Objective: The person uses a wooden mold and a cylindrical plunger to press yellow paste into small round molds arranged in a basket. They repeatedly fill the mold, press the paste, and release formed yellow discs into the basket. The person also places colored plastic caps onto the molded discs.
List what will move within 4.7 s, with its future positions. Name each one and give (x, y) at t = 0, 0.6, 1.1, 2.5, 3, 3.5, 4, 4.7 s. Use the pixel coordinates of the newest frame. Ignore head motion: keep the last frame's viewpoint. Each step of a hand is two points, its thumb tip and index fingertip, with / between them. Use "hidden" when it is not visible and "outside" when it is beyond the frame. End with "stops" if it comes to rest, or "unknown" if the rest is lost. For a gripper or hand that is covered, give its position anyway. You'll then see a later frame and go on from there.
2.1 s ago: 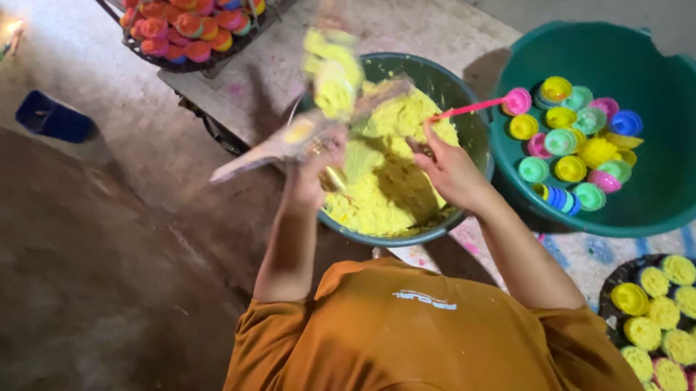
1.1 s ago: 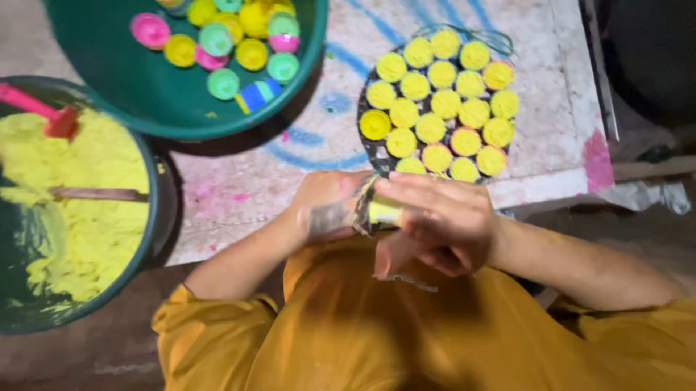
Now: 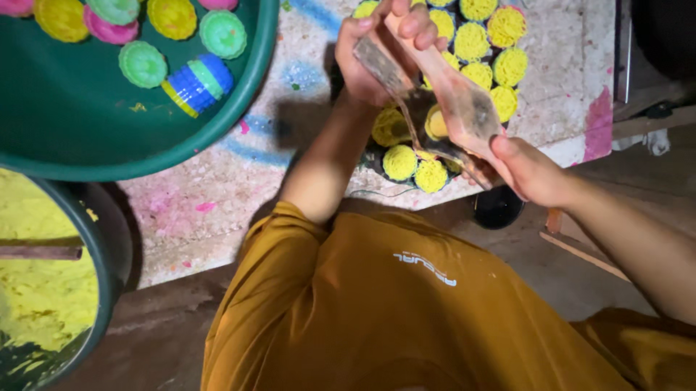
wooden press mold with brass tube: (415, 114) (414, 107) (451, 84) (366, 78) (391, 79) (420, 65) (405, 89) (469, 56)
wooden plunger with cross handle: (468, 109) (460, 101) (503, 82) (404, 71) (435, 66) (467, 57) (453, 67) (525, 47)
left hand: (369, 19)/(397, 14) outside/(406, 9) (379, 116)/(394, 71) outside/(332, 0) outside (360, 90)/(353, 36) outside (334, 58)/(334, 62)
right hand: (500, 141)/(459, 157) (491, 136)/(453, 147) (515, 133)/(467, 125) (428, 97)/(419, 129) (469, 93)/(434, 124) (488, 97)/(448, 99) (482, 87)/(448, 111) (545, 83)/(478, 97)

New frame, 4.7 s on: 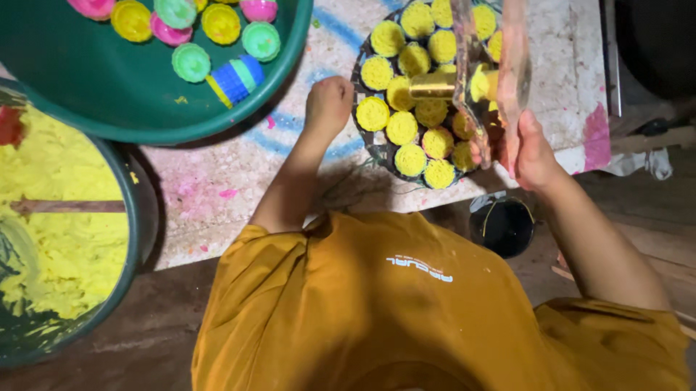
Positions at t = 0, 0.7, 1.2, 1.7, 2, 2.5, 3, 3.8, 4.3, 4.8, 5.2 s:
wooden press mold with brass tube: (465, 85) (400, 105) (400, 103) (402, 95) (409, 79) (608, 87) (613, 141) stops
wooden plunger with cross handle: (513, 78) (429, 91) (426, 90) (430, 82) (440, 78) (594, 79) (572, 119) stops
crumpled pale blue paper: hidden hidden hidden hidden hidden hidden hidden hidden hidden (35, 378) outside
left hand: (349, 84)/(349, 87) (332, 8)/(359, 32) (336, 10)/(358, 34) (331, 3)/(367, 16) (366, 81)/(361, 63) (272, 273)/(275, 272) (263, 286)/(267, 284) (171, 349)/(176, 337) (144, 334)/(150, 315) outside/(20, 374) outside
right hand: (531, 108)/(474, 120) (453, 106)/(449, 144) (450, 105)/(453, 142) (457, 98)/(457, 128) (467, 100)/(458, 127) (577, 114)/(600, 117) (590, 114)/(644, 106) (269, 120)/(274, 103) (264, 128)/(273, 108) (247, 89)/(260, 81) (214, 84)/(230, 95)

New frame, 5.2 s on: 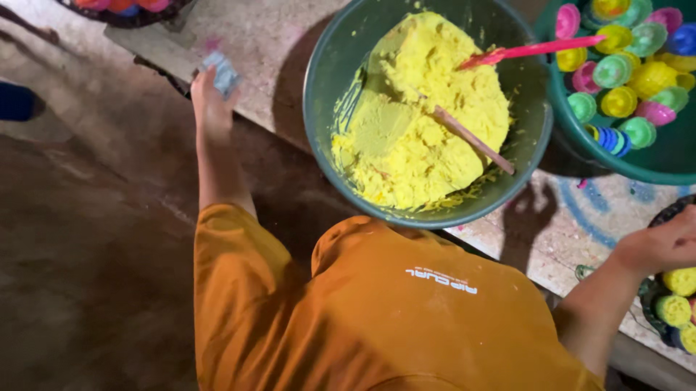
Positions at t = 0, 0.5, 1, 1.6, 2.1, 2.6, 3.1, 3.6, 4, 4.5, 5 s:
crumpled pale blue paper: (222, 74) (241, 87) (241, 87) (241, 87) hidden hidden hidden hidden hidden hidden hidden
blue plastic cup: (610, 140) (610, 140) (610, 140) (620, 249) (630, 362) outside outside outside outside outside outside
blue plastic cup: hidden hidden hidden hidden (638, 367) outside outside stops
blue plastic cup with red specks: hidden hidden hidden hidden (640, 369) outside outside outside stops
yellow plastic cup: (593, 134) (593, 134) (593, 134) (605, 160) (650, 375) outside outside outside outside stops
mint green plastic cup: (620, 142) (620, 142) (620, 142) hidden hidden (576, 306) (584, 305) (585, 307) (625, 322) (656, 337) (690, 334)
blue plastic cup: hidden hidden hidden hidden hidden (617, 337) (618, 336) (619, 335) (651, 343) (691, 354) (676, 340)
left hand: (212, 64)/(219, 61) (236, 54)/(227, 40) (432, 170)/(434, 150) (574, 300)/(591, 281) outside (686, 388)/outside outside outside outside outside outside
right hand: outside/(675, 216) (689, 255)/outside (676, 198)/outside (623, 187)/(613, 155) (665, 378)/(659, 353) outside outside outside outside outside outside

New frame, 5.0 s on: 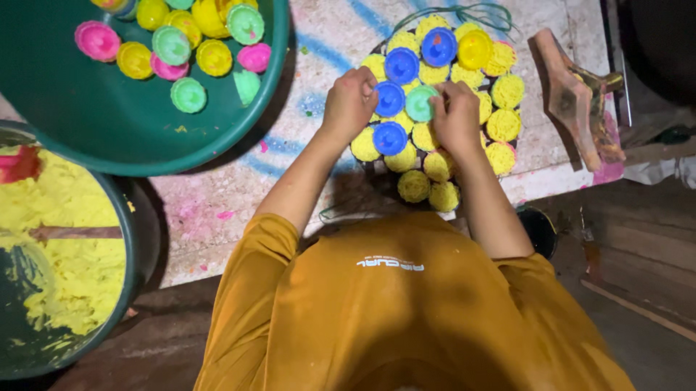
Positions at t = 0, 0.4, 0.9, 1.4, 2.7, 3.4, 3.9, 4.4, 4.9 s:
blue plastic cup: (388, 99) (362, 103) stops
mint green plastic cup: (422, 103) hidden hidden hidden (399, 108) stops
blue plastic cup: (389, 138) (389, 138) (389, 138) (389, 138) (378, 141) (366, 140) stops
pink plastic cup: (253, 56) (253, 56) (244, 80) (228, 121) (391, 174) stops
mint green plastic cup: (247, 86) (247, 86) (247, 86) (219, 164) (431, 154) (401, 141) stops
mint green plastic cup: hidden hidden hidden (243, 147) (436, 145) (445, 96) (432, 81) stops
yellow plastic cup: hidden hidden hidden hidden (218, 12) (218, 12) (218, 12) (222, 24) (226, 36)
left hand: (377, 93)/(373, 84) (301, 147)/(296, 124) (233, 228)/(231, 209) (175, 195)/(222, 167) (390, 144)/(394, 121) (412, 102)/(415, 85) (300, 145)/(297, 126) (191, 222)/(186, 208) (190, 231)/(188, 227)
right hand: (434, 98)/(436, 88) (337, 76)/(331, 58) (250, 99)/(254, 85) (214, 149)/(181, 134) (443, 150)/(447, 141) (464, 94)/(470, 89) (362, 106)/(361, 91) unknown

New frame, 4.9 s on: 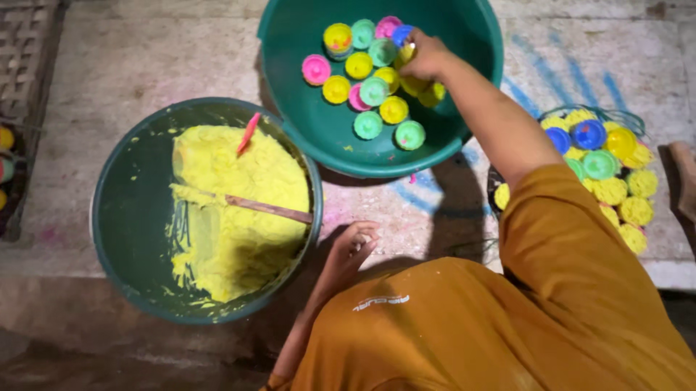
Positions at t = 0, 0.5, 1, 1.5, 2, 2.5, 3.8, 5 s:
blue plastic cup: (403, 37) (456, 208) (613, 199) (634, 171) (630, 160) stops
orange-yellow plastic cup: (407, 52) (497, 129) (610, 225) (626, 195) (593, 212) (584, 195) stops
yellow plastic cup: (431, 92) (477, 245) (522, 241) (514, 234) (533, 240) (597, 255) (565, 259) (565, 259)
yellow plastic cup: (413, 83) (464, 250) (483, 257) (481, 255) (499, 259) (547, 262) (601, 259) hidden
yellow plastic cup: hidden hidden (472, 248) (467, 245) (484, 250) (531, 254) (608, 259) (616, 188)
left hand: (376, 244)/(372, 240) (450, 210)/(481, 206) (492, 227)/(514, 223) (489, 225)/(508, 215) (512, 231)/(528, 222) (575, 244)/(584, 228) (580, 219)/(589, 214) (377, 263)/(374, 248)
right hand: (400, 75)/(406, 41) (479, 252)/(481, 226) (623, 239)/(642, 226) (642, 205)/(665, 189) (620, 236)/(646, 216) (616, 271)/(619, 259) (638, 260)/(647, 253) (492, 176)/(489, 160)

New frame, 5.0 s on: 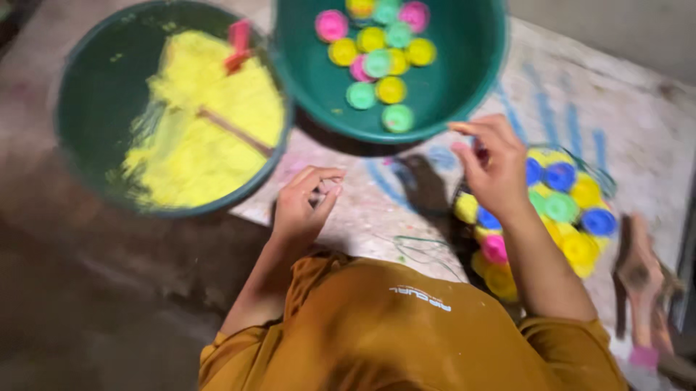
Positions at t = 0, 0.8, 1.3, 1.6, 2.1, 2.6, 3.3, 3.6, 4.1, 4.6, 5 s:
orange-yellow plastic cup: (543, 229) (543, 229) (543, 229) (543, 229) (543, 229) (543, 229) (543, 229) (543, 229) (543, 229) (482, 229) (496, 228)
yellow plastic cup: hidden hidden hidden hidden hidden hidden (542, 213) (538, 229) (547, 239) (551, 231) (551, 231)
stack of multicolored cups with yellow top: (361, 8) (361, 8) (318, 32) (318, 38) (306, 62) (330, 85) (404, 248) (397, 234) (385, 230) (395, 230) (393, 231)
left hand: (338, 192)/(340, 178) (87, 237)/(84, 227) (74, 173)/(67, 161) (161, 167)/(157, 155) (213, 189)/(213, 182) (256, 157)/(277, 135) (398, 229)/(417, 234) (389, 213)/(411, 225) (379, 208)/(401, 220) (387, 210)/(410, 218) (385, 210)/(406, 219)
right hand: (459, 148)/(460, 132) (326, 43)/(338, 1) (289, 43)/outside (295, 53)/(302, 10) (295, 77)/(286, 42) (305, 108)/(284, 55) (415, 253)/(431, 223) (528, 229)/(543, 229) (567, 243)/(566, 245) (493, 234)/(503, 229) (506, 226)/(517, 221)

